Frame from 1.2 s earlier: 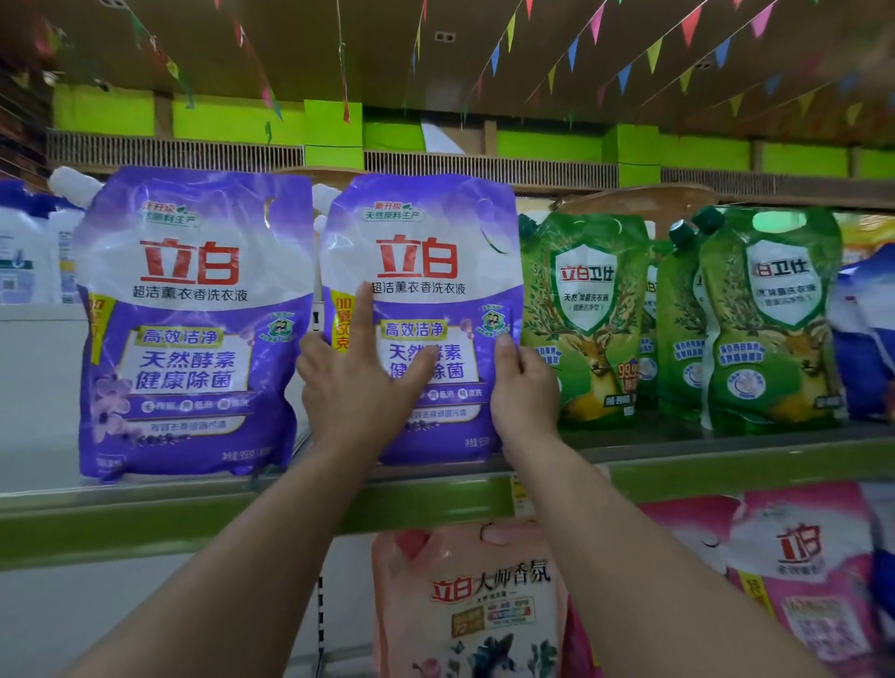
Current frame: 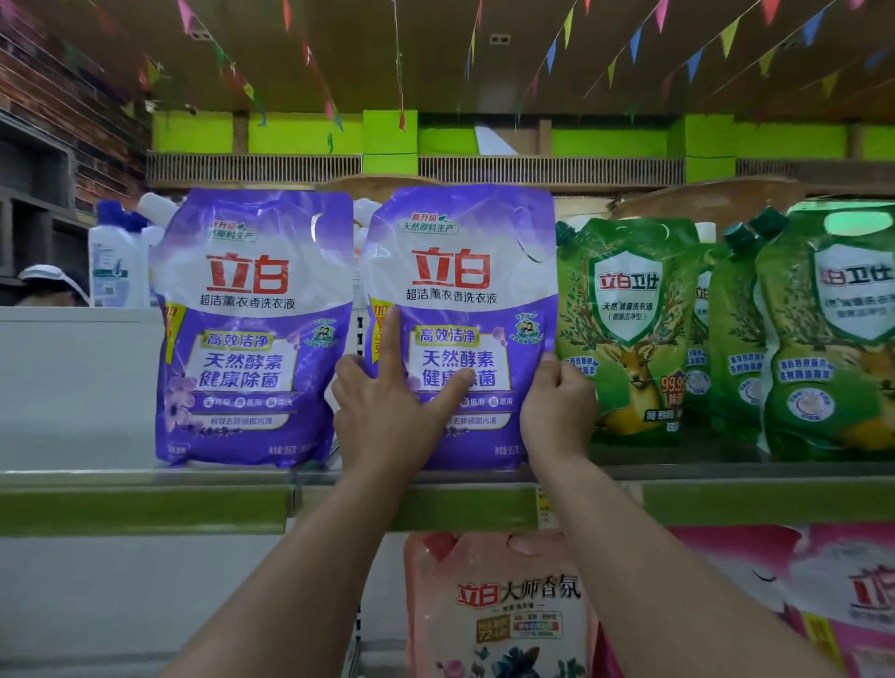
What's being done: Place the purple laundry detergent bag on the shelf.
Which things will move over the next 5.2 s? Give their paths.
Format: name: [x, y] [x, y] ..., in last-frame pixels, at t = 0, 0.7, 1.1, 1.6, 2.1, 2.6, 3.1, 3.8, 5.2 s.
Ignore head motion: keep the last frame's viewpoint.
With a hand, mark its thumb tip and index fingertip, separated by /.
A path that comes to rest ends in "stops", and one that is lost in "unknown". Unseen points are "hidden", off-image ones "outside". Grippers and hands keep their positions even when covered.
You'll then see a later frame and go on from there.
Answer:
left hand: [465, 369]/[382, 307] [501, 377]/[457, 315] [564, 366]/[536, 314] [657, 374]/[607, 337] [643, 407]/[540, 337] [646, 408]/[539, 337] [651, 413]/[540, 337] [653, 411]/[542, 336] [664, 413]/[550, 327]
right hand: [547, 344]/[534, 372] [544, 345]/[539, 367] [575, 347]/[574, 361] [652, 350]/[663, 353] [643, 360]/[671, 356] [685, 332]/[689, 361] [687, 300]/[686, 336] [669, 318]/[699, 341] [658, 344]/[708, 358]

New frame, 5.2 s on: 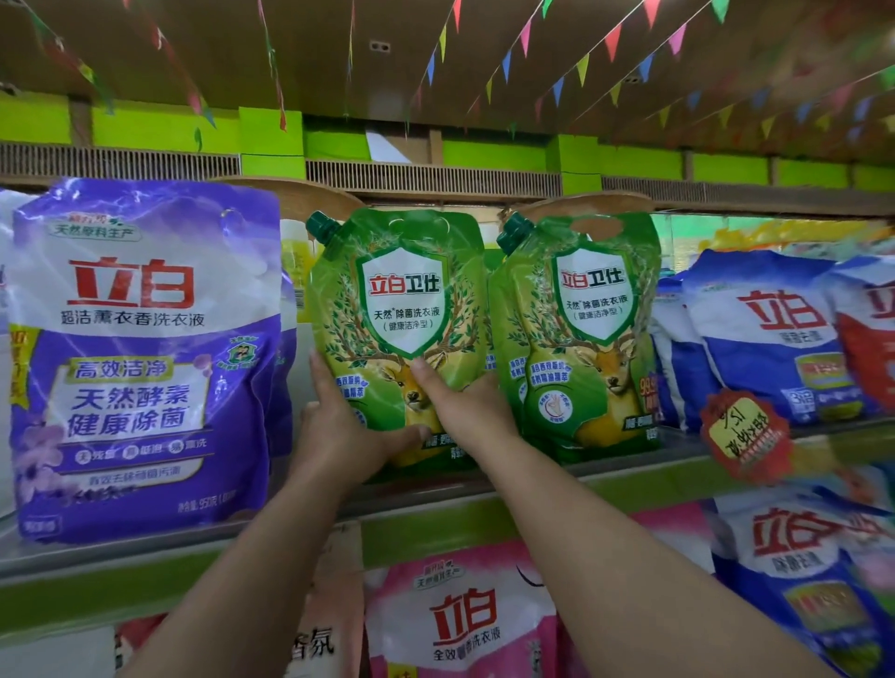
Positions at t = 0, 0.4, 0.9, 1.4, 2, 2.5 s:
left hand: [424, 428]/[307, 342] [423, 430]/[306, 342] [426, 425]/[322, 347] [449, 433]/[363, 377] [590, 373]/[511, 331] [581, 375]/[502, 334]
right hand: [416, 355]/[491, 363] [416, 368]/[487, 376] [429, 367]/[489, 357] [452, 386]/[480, 368] [617, 330]/[653, 332] [626, 325]/[644, 335]

